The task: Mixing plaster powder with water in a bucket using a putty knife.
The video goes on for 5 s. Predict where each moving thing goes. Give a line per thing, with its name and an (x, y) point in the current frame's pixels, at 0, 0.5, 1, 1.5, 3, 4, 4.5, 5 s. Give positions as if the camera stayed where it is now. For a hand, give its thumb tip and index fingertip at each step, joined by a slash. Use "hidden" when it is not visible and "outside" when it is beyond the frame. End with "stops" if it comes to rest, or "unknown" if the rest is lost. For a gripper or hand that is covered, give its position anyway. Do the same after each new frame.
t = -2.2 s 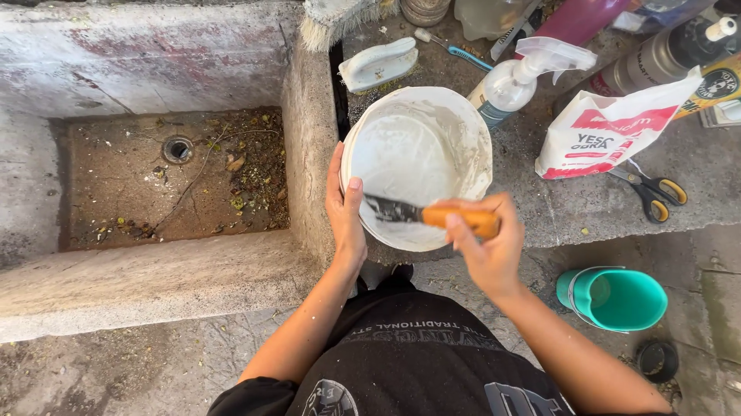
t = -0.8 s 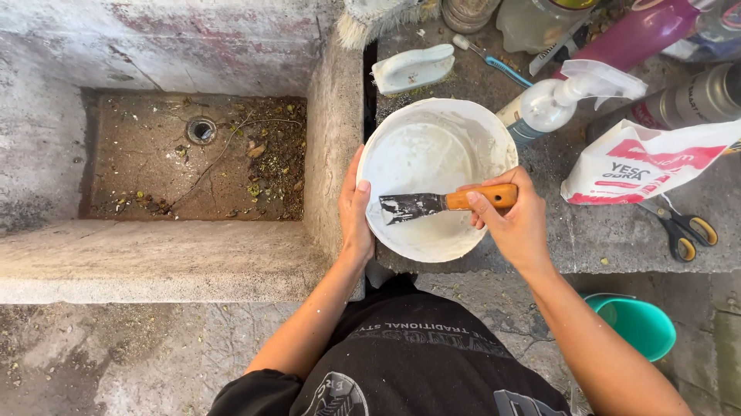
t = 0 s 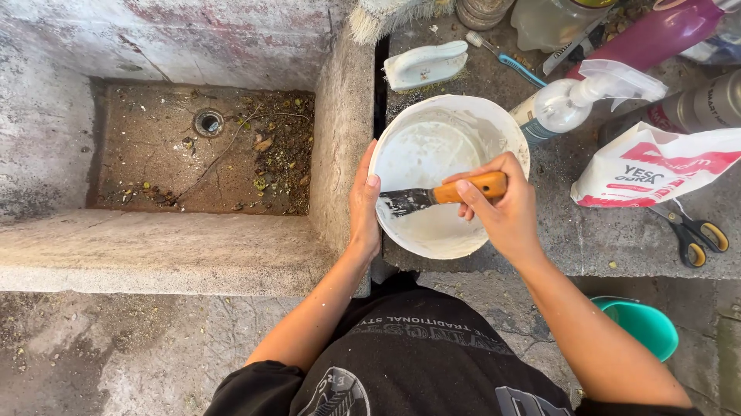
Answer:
white plastic bucket: (449, 176) (444, 178) (445, 182) (449, 181) (447, 174) (460, 176) (476, 174) (479, 177)
putty knife with orange handle: (441, 194) (448, 172) (469, 165) (483, 129) (494, 146) (569, 169) (556, 203) (559, 199)
left hand: (373, 176)/(373, 144) (357, 172)/(376, 144) (352, 173)/(378, 143) (347, 173)/(380, 146) (375, 174)/(374, 146) (423, 177)/(395, 134) (447, 174)/(417, 121) (460, 175)/(427, 120)
right hand: (460, 182)/(477, 178) (475, 146)/(489, 151) (514, 148)/(523, 154) (535, 87)/(553, 84) (505, 162)/(512, 153) (597, 184)/(630, 173) (584, 216)/(607, 213) (581, 189)/(593, 194)

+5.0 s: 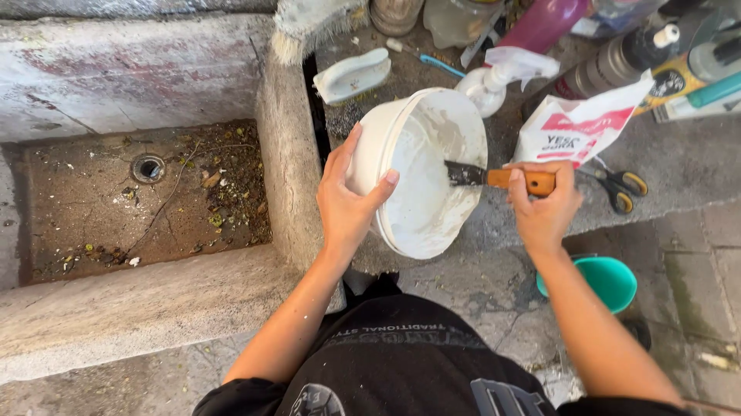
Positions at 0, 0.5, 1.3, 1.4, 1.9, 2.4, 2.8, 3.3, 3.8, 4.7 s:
white plastic bucket: (419, 172) (416, 173) (416, 174) (417, 174) (416, 173) (417, 173) (412, 172) (410, 172) (408, 172) (401, 174)
putty knife with orange handle: (496, 178) (535, 189) (529, 194) (528, 193) (464, 224) (478, 173) (458, 165) (447, 241) (386, 211) (440, 166)
left hand: (401, 174)/(360, 127) (394, 178)/(354, 132) (396, 185)/(354, 135) (394, 185)/(354, 137) (394, 178)/(351, 133) (391, 175)/(354, 133) (386, 175)/(349, 134) (380, 173)/(342, 140) (360, 173)/(334, 143) (352, 178)/(329, 149)
right hand: (512, 166)/(523, 168) (560, 183)/(590, 189) (552, 183)/(574, 188) (561, 183)/(580, 190) (483, 208)/(495, 217) (492, 177)/(506, 171) (470, 183)/(480, 179) (451, 252)/(462, 248) (406, 241)/(401, 246) (437, 173)/(447, 170)

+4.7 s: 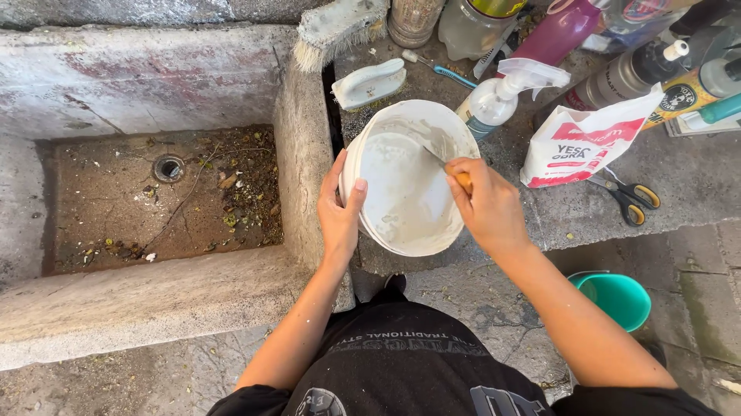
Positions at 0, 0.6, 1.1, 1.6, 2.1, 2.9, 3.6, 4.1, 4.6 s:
putty knife with orange handle: (449, 169) (399, 135) (379, 235) (456, 187) (384, 203) (446, 165) (448, 210) (436, 201) (430, 233)
left hand: (363, 179)/(343, 152) (346, 182)/(341, 159) (343, 182)/(343, 159) (341, 192)/(343, 159) (341, 193)/(339, 161) (344, 191)/(340, 163) (348, 191)/(338, 160) (351, 192)/(341, 161) (354, 190)/(342, 160)
right hand: (445, 176)/(455, 173) (384, 143)/(384, 131) (391, 268)/(371, 254) (457, 204)/(453, 185) (395, 232)/(384, 219) (457, 181)/(447, 169) (442, 223)/(439, 212) (446, 194)/(429, 190) (425, 252)/(420, 244)

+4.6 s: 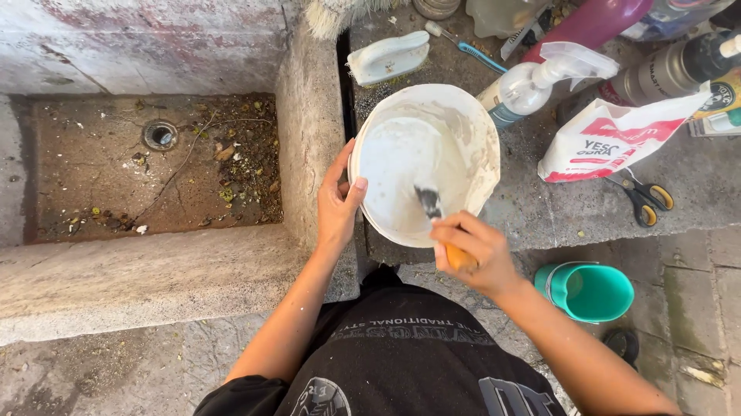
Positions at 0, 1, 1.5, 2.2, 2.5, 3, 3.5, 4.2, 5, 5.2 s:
white plastic bucket: (424, 165) (419, 166) (437, 174) (444, 183) (443, 183) (446, 188) (438, 183) (436, 183) (457, 184) (459, 184)
putty knife with orange handle: (441, 228) (474, 177) (468, 240) (487, 181) (504, 221) (479, 263) (470, 203) (413, 199) (484, 220) (480, 208)
left hand: (363, 177)/(351, 143) (363, 184)/(346, 144) (413, 208)/(365, 159) (421, 217)/(383, 159) (426, 225)/(377, 163) (422, 229)/(372, 169) (409, 231)/(359, 173) (386, 221)/(358, 186) (440, 233)/(381, 179) (435, 231)/(383, 181)
right hand: (435, 248)/(429, 238) (471, 183)/(468, 184) (470, 232)/(461, 241) (485, 193)/(481, 189) (519, 219)/(505, 223) (496, 249)/(476, 258) (458, 184)/(461, 187) (404, 215)/(403, 205) (472, 205)/(477, 218) (471, 189)/(476, 205)

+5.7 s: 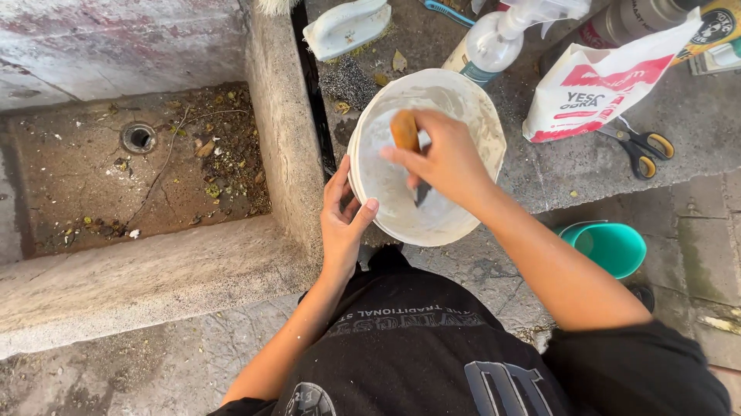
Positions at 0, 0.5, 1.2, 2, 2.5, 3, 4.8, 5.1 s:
white plastic bucket: (426, 157) (422, 156) (420, 156) (422, 158) (417, 165) (289, 199) outside outside
putty knife with orange handle: (411, 156) (419, 128) (414, 160) (422, 157) (437, 162) (416, 181) hidden outside
left hand: (381, 200)/(347, 159) (373, 197)/(345, 159) (370, 195)/(344, 160) (374, 195)/(347, 161) (365, 181)/(337, 158) (252, 291)/(219, 236) outside outside
right hand: (385, 148)/(408, 145) (403, 107)/(425, 115) (399, 154)/(413, 154) (408, 150)/(420, 149) (431, 166)/(436, 171) (491, 193)/(495, 137) unknown

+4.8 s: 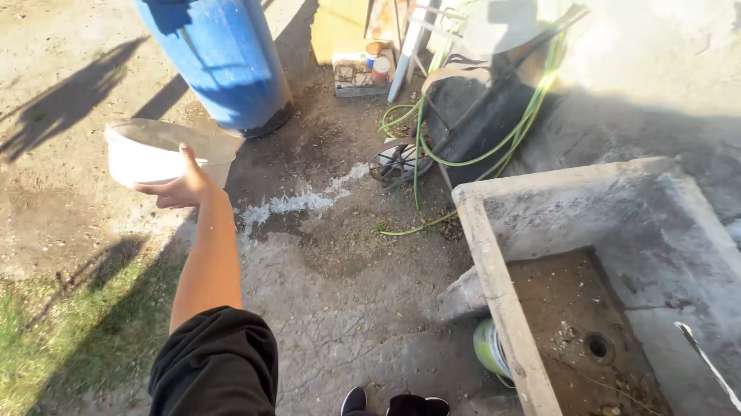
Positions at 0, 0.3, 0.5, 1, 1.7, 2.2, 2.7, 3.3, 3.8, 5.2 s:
white plastic bucket: (171, 156) (319, 101) (466, 138) (608, 229) (622, 261) (592, 244) (595, 242) (612, 216) (586, 224) (580, 228)
putty knife with orange handle: hidden (732, 318) outside outside outside (676, 270) (671, 260) (638, 295) (676, 275) (666, 263)
left hand: (186, 134)/(139, 178) (298, 122)/(284, 124) (427, 145)/(417, 135) (569, 220)/(538, 204) (597, 217)/(574, 220) (594, 217)/(561, 198) (595, 222)/(571, 191) (601, 219)/(580, 172) (584, 208)/(565, 176) (577, 216)/(551, 184)

